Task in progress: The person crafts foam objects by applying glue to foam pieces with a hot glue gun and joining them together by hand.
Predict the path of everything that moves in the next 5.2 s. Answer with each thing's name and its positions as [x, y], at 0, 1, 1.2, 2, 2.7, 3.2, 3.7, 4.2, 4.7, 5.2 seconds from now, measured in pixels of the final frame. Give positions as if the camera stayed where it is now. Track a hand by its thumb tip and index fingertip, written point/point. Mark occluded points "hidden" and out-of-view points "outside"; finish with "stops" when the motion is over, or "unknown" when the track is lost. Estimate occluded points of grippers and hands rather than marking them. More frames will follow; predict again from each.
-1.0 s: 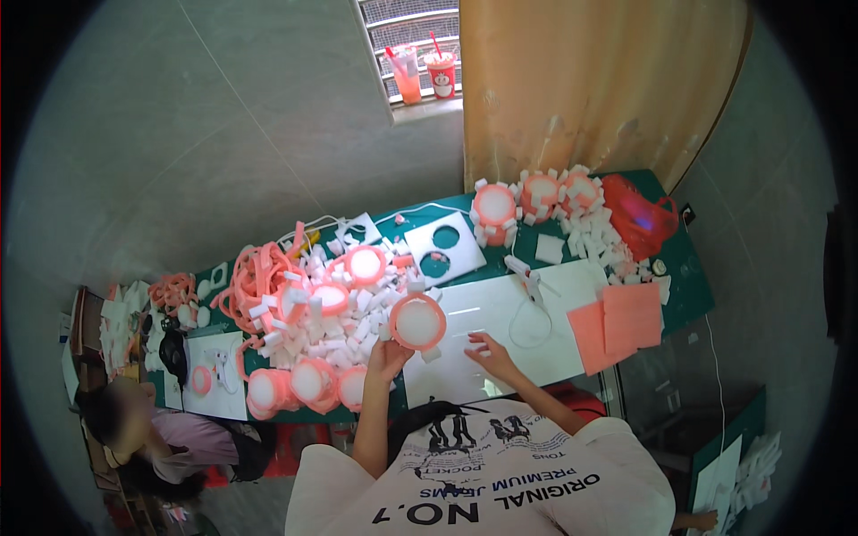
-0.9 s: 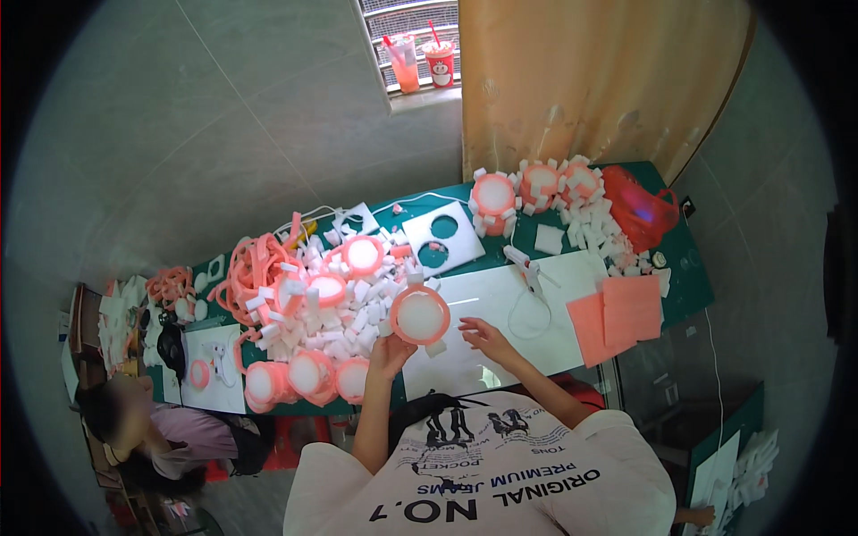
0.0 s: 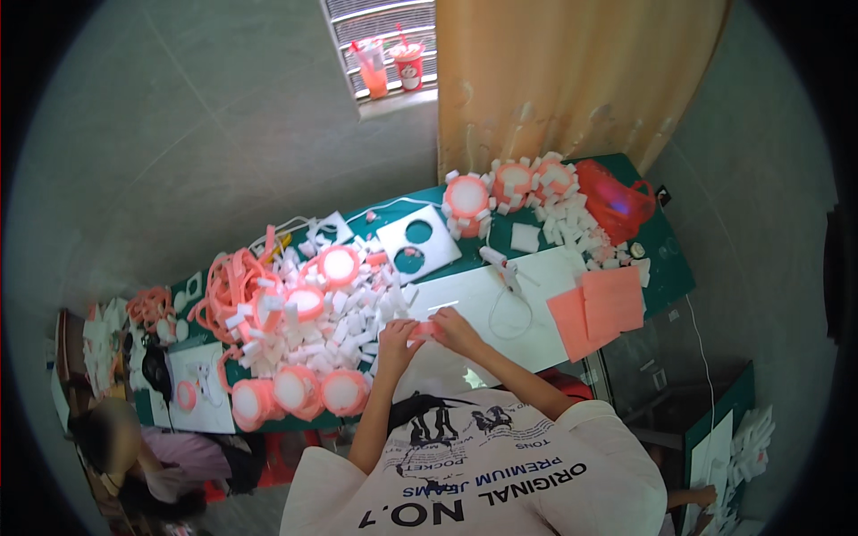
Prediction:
white hot glue gun: [500, 265] [504, 267] [502, 262] [512, 268] [471, 326] [461, 326] [460, 326] [464, 331] [498, 293] [499, 261]
left hand: [422, 344]/[418, 321] [411, 326]/[404, 313] [416, 329]/[409, 317] stops
right hand: [434, 332]/[430, 320] [510, 285]/[526, 272] [501, 281]/[511, 270] [506, 286]/[513, 282] [472, 344]/[474, 339] [464, 345]/[470, 341] [463, 342]/[469, 337] [467, 347]/[473, 342] [497, 309]/[500, 306] [496, 271]/[504, 265]

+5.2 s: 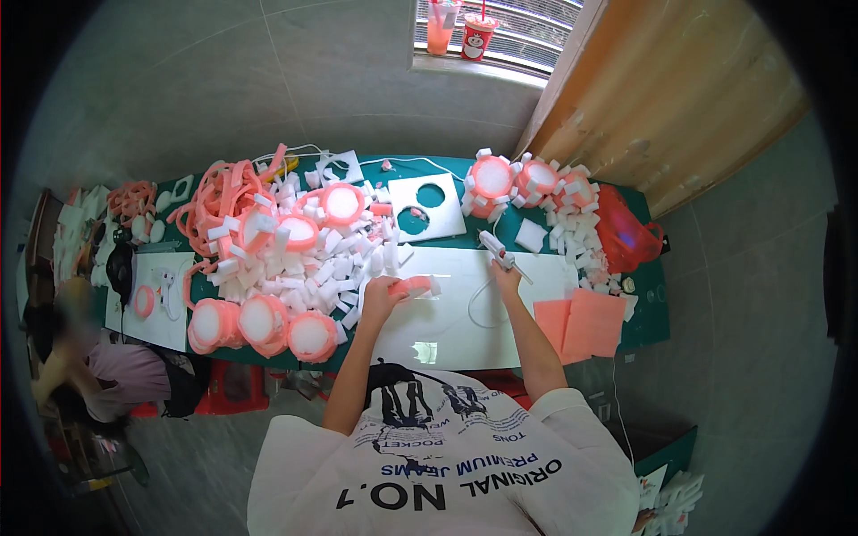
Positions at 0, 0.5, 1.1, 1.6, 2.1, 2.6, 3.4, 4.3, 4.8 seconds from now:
small white foam block: hidden hidden hidden hidden hidden hidden hidden [378, 265] [405, 278]
left hand: [405, 297]/[398, 283] [405, 297]/[398, 283] [402, 302]/[397, 285] outside/[363, 519] outside/[362, 535] [302, 530]/[331, 481] [320, 276]/[313, 273] [382, 274]/[387, 254] [407, 282]/[410, 267]
right hand: [491, 259]/[500, 256] [500, 273]/[514, 266] [423, 302]/[419, 279] [426, 296]/[424, 279] [428, 296]/[425, 280] [427, 294]/[425, 278] [422, 294]/[419, 280] [422, 305]/[420, 290] [418, 307]/[417, 291]

